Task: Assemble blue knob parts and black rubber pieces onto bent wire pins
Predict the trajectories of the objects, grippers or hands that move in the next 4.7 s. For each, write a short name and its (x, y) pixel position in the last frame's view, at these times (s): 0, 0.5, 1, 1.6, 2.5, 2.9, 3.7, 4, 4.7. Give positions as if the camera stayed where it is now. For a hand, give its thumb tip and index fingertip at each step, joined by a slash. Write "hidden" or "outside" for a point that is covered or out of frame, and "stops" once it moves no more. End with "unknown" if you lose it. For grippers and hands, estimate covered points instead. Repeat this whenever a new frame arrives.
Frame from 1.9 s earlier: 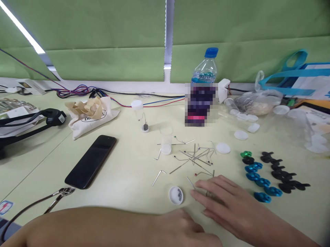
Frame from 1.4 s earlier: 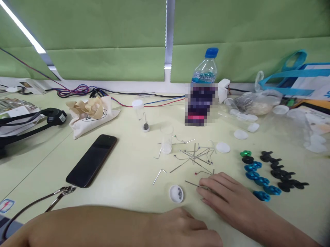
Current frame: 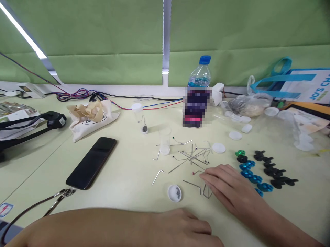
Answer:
blue knob with wire pins and pink bead: hidden (211, 239) (208, 233) (197, 200) (193, 190) (197, 199) (197, 204) (196, 203) (198, 206)
black thumb screw: (259, 158) (259, 155) (260, 152) (199, 223) (218, 196) (215, 199) (213, 210) (213, 212) (212, 209)
bent wire pin with red bead: (209, 193) (209, 185) stops
left hand: outside outside/(222, 244) outside/(209, 232) (203, 221)/(197, 192) (200, 211)/(198, 186) (202, 221)/(199, 195) (202, 227)/(197, 198) (202, 226)/(195, 199) (205, 233)/(201, 203)
right hand: (214, 181)/(201, 179) (241, 159)/(236, 154) (262, 147)/(257, 152) (208, 225)/(199, 225) (215, 197)/(206, 189) (220, 201)/(209, 192) (223, 212)/(216, 211) (221, 213)/(214, 212) unknown

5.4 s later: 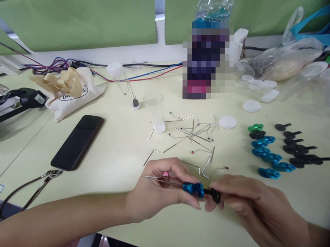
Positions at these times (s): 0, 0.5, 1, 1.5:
left hand: (201, 213)/(200, 185) (199, 213)/(196, 185) (199, 210)/(193, 184) (198, 207)/(187, 183)
right hand: (224, 198)/(215, 190) (213, 196)/(207, 186) (242, 211)/(209, 193) (231, 208)/(210, 179)

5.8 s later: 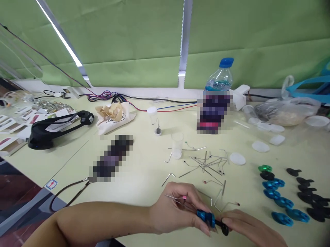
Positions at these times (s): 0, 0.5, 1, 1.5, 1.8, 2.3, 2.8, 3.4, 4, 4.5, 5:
blue knob with wire pins and pink bead: (206, 218) (205, 217) (207, 213) (206, 208) stops
black thumb screw: hidden hidden (223, 221) (222, 216) (224, 219) (223, 221) (222, 214) stops
left hand: outside/(203, 216) outside/(203, 216) outside/(205, 211) (211, 242)/(205, 207) outside/(208, 212) outside/(209, 210) (210, 233)/(208, 206) (212, 233)/(207, 209) (211, 232)/(207, 207) (212, 233)/(205, 209) (213, 232)/(205, 210)

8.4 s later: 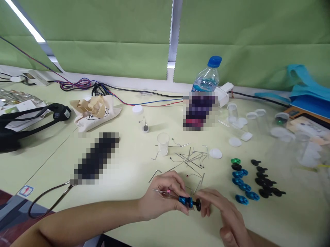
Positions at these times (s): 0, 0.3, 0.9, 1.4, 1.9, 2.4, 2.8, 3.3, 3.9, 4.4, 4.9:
right hand: (229, 240)/(200, 197) (228, 238)/(199, 196) (228, 239)/(199, 197) (227, 237)/(199, 196) (229, 237)/(200, 197) (228, 234)/(199, 195) (226, 234)/(198, 197) (226, 240)/(198, 203) outside/(201, 207) (227, 239)/(197, 196) (230, 239)/(200, 200)

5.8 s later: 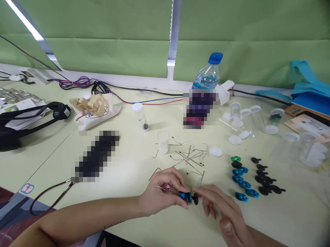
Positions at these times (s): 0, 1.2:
right hand: (228, 230)/(199, 192) (219, 221)/(197, 187)

